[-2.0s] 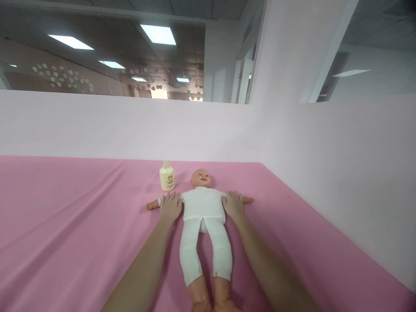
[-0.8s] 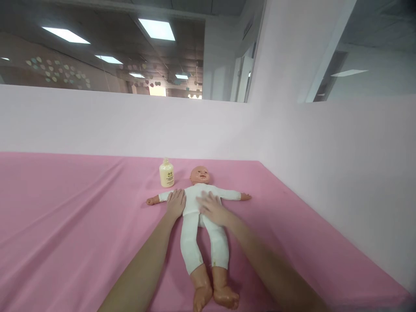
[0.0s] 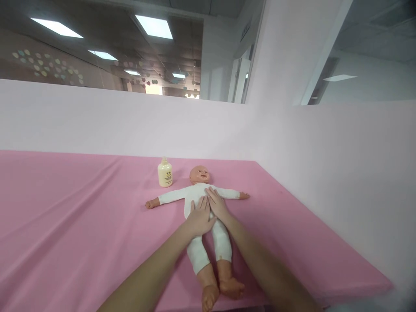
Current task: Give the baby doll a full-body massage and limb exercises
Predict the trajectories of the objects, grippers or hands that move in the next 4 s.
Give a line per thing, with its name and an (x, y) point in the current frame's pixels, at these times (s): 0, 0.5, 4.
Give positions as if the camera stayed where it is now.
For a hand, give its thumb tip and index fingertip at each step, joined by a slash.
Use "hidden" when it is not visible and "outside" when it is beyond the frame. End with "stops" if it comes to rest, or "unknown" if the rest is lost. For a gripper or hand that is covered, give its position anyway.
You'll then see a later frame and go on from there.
left hand: (217, 217)/(213, 201) (217, 217)/(220, 213) (181, 191)/(171, 183)

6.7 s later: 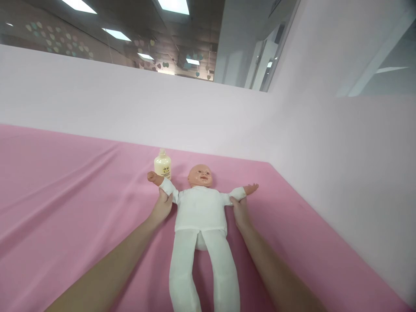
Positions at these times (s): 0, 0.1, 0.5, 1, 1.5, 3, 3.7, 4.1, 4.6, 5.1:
left hand: (174, 191)/(167, 180) (174, 191)/(166, 180) (176, 193)/(171, 181) (179, 203)/(188, 189) (177, 192)/(176, 184) (172, 188)/(162, 176) (178, 199)/(186, 188) (179, 199)/(186, 188) (180, 195)/(179, 186) (176, 192)/(174, 186)
right hand: (232, 196)/(247, 185) (232, 196)/(248, 184) (234, 196)/(252, 183) (225, 203)/(219, 194) (231, 197)/(234, 191) (234, 198)/(240, 182) (228, 204)/(219, 191) (225, 204)/(219, 192) (229, 198)/(230, 190) (230, 197)/(235, 184)

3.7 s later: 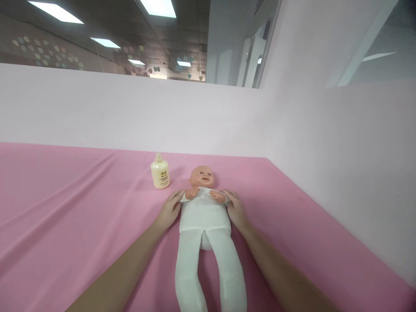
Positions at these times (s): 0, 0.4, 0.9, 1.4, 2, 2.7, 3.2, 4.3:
left hand: (179, 201)/(187, 190) (181, 201)/(187, 190) (181, 197)/(180, 189) (177, 195)/(174, 189) (178, 199)/(180, 192) (176, 207)/(187, 190) (176, 204)/(183, 188) (176, 203)/(183, 189)
right hand: (229, 202)/(220, 190) (227, 202)/(220, 190) (231, 196)/(231, 188) (231, 195)/(236, 182) (228, 201)/(223, 188) (228, 203)/(219, 190) (228, 200)/(222, 188) (228, 198)/(225, 190)

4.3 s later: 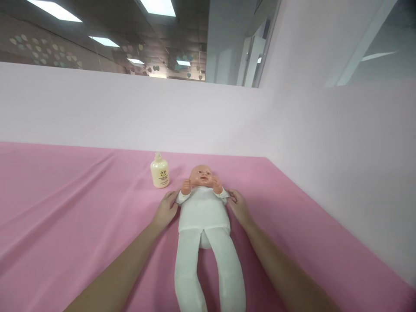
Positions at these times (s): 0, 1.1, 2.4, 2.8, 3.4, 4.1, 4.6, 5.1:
left hand: (175, 202)/(183, 189) (176, 200)/(182, 195) (172, 197)/(173, 197) (172, 199)/(176, 198) (177, 202)/(184, 193) unknown
right hand: (227, 198)/(224, 189) (226, 196)/(226, 193) (235, 196)/(235, 196) (232, 194)/(231, 196) (225, 200)/(218, 196) unknown

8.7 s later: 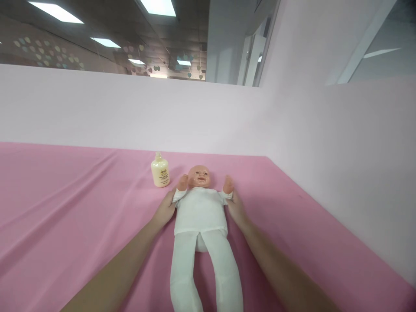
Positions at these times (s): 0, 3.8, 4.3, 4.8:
left hand: (178, 200)/(182, 185) (177, 206)/(184, 190) (172, 197)/(169, 191) (173, 197)/(170, 190)
right hand: (225, 195)/(224, 184) (225, 202)/(219, 192) (233, 193)/(241, 180) (231, 194)/(233, 184)

